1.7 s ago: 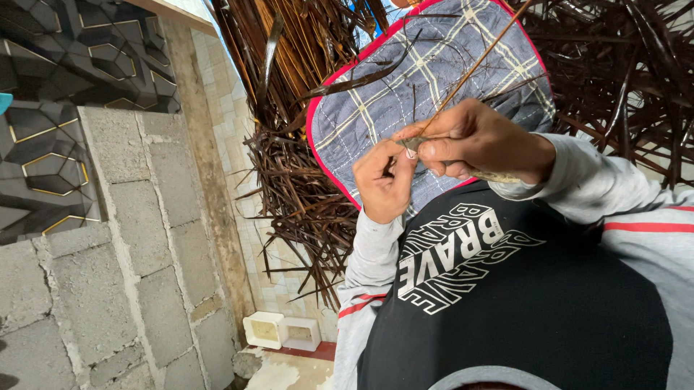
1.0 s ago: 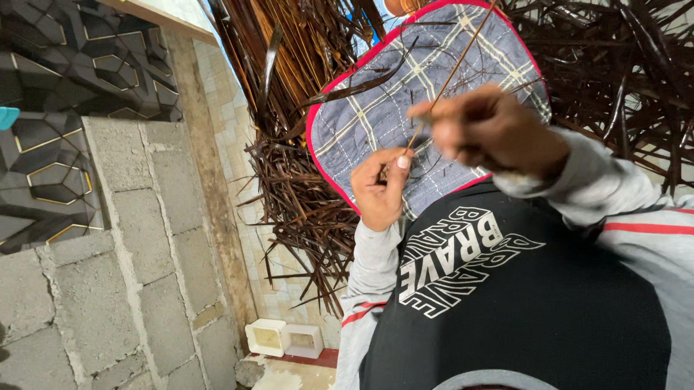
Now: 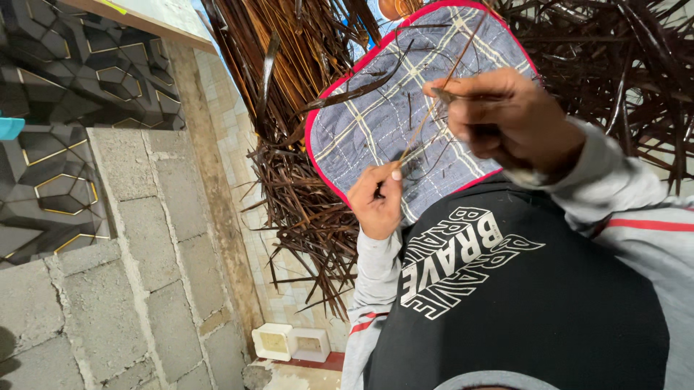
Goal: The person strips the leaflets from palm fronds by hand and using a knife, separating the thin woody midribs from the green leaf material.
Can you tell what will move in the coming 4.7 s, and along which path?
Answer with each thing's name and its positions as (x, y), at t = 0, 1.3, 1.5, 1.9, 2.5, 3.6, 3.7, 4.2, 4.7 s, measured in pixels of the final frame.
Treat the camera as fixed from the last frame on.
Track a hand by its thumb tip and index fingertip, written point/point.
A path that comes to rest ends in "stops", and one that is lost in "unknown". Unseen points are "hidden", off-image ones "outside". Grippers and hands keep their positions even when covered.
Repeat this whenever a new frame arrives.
small knife with worn pale handle: (479, 128) (488, 133) (493, 120) (503, 110) (463, 163) (498, 118) (508, 114) (481, 145) (546, 99)
thin brown palm midrib: (445, 86) (446, 84) (445, 83) (452, 80) (445, 86) (449, 87) (450, 87) (451, 93) (459, 91)
left hand: (397, 169)/(401, 166) (388, 184)/(392, 181) (384, 187)/(389, 184) (382, 183)/(387, 179) (394, 159)/(396, 154) (387, 179)/(389, 173) (385, 182)/(387, 176) (386, 179)/(388, 174) (371, 192)/(373, 187)
right hand: (449, 115)/(423, 100) (460, 113)/(429, 99) (465, 95)/(438, 87) (474, 79)/(449, 65) (431, 137)/(404, 122) (470, 90)/(440, 80) (480, 75)/(453, 61) (453, 124)/(429, 104) (521, 54)/(493, 34)

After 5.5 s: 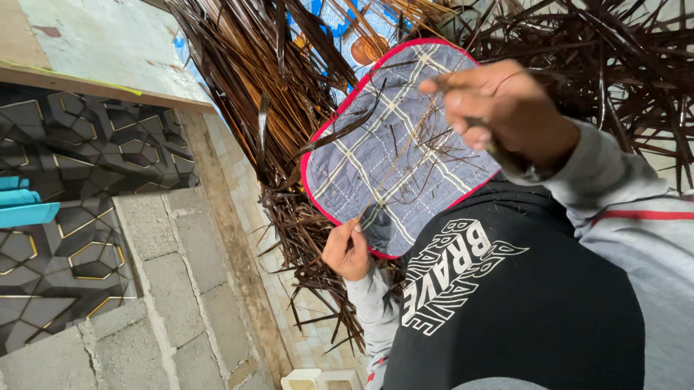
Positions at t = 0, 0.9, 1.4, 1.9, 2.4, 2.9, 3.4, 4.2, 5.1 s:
small knife with worn pale handle: (479, 128) (451, 174) (469, 154) (497, 122) (475, 162) (468, 166) (512, 124) (446, 186) (481, 157)
thin brown palm midrib: (422, 126) (434, 98) (428, 115) (426, 123) (417, 125) (427, 122) (425, 118) (423, 115) (416, 136)
left hand: (355, 225)/(356, 219) (384, 193)/(387, 188) (374, 207)/(376, 203) (360, 219)/(359, 213) (357, 209)/(356, 204) (366, 205)/(367, 203) (341, 214)/(342, 209) (366, 202)/(366, 198) (346, 225)/(344, 220)
right hand: (447, 101)/(421, 94) (419, 159)/(393, 148) (437, 127)/(411, 113) (468, 86)/(439, 76) (449, 133)/(420, 96) (432, 138)/(406, 124) (492, 67)/(468, 44) (416, 157)/(390, 141) (455, 117)/(429, 109)

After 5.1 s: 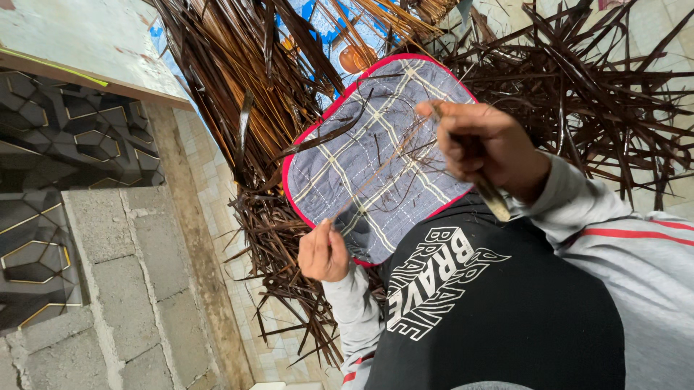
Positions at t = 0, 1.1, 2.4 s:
small knife with worn pale handle: (471, 165) (444, 182) (409, 178)
thin brown palm midrib: (403, 143) (408, 140) (381, 83)
left hand: (330, 227)/(328, 223) (345, 219)/(341, 212) (357, 155)/(354, 144)
right hand: (448, 124)/(423, 115) (414, 154)/(391, 144) (388, 170)/(369, 133)

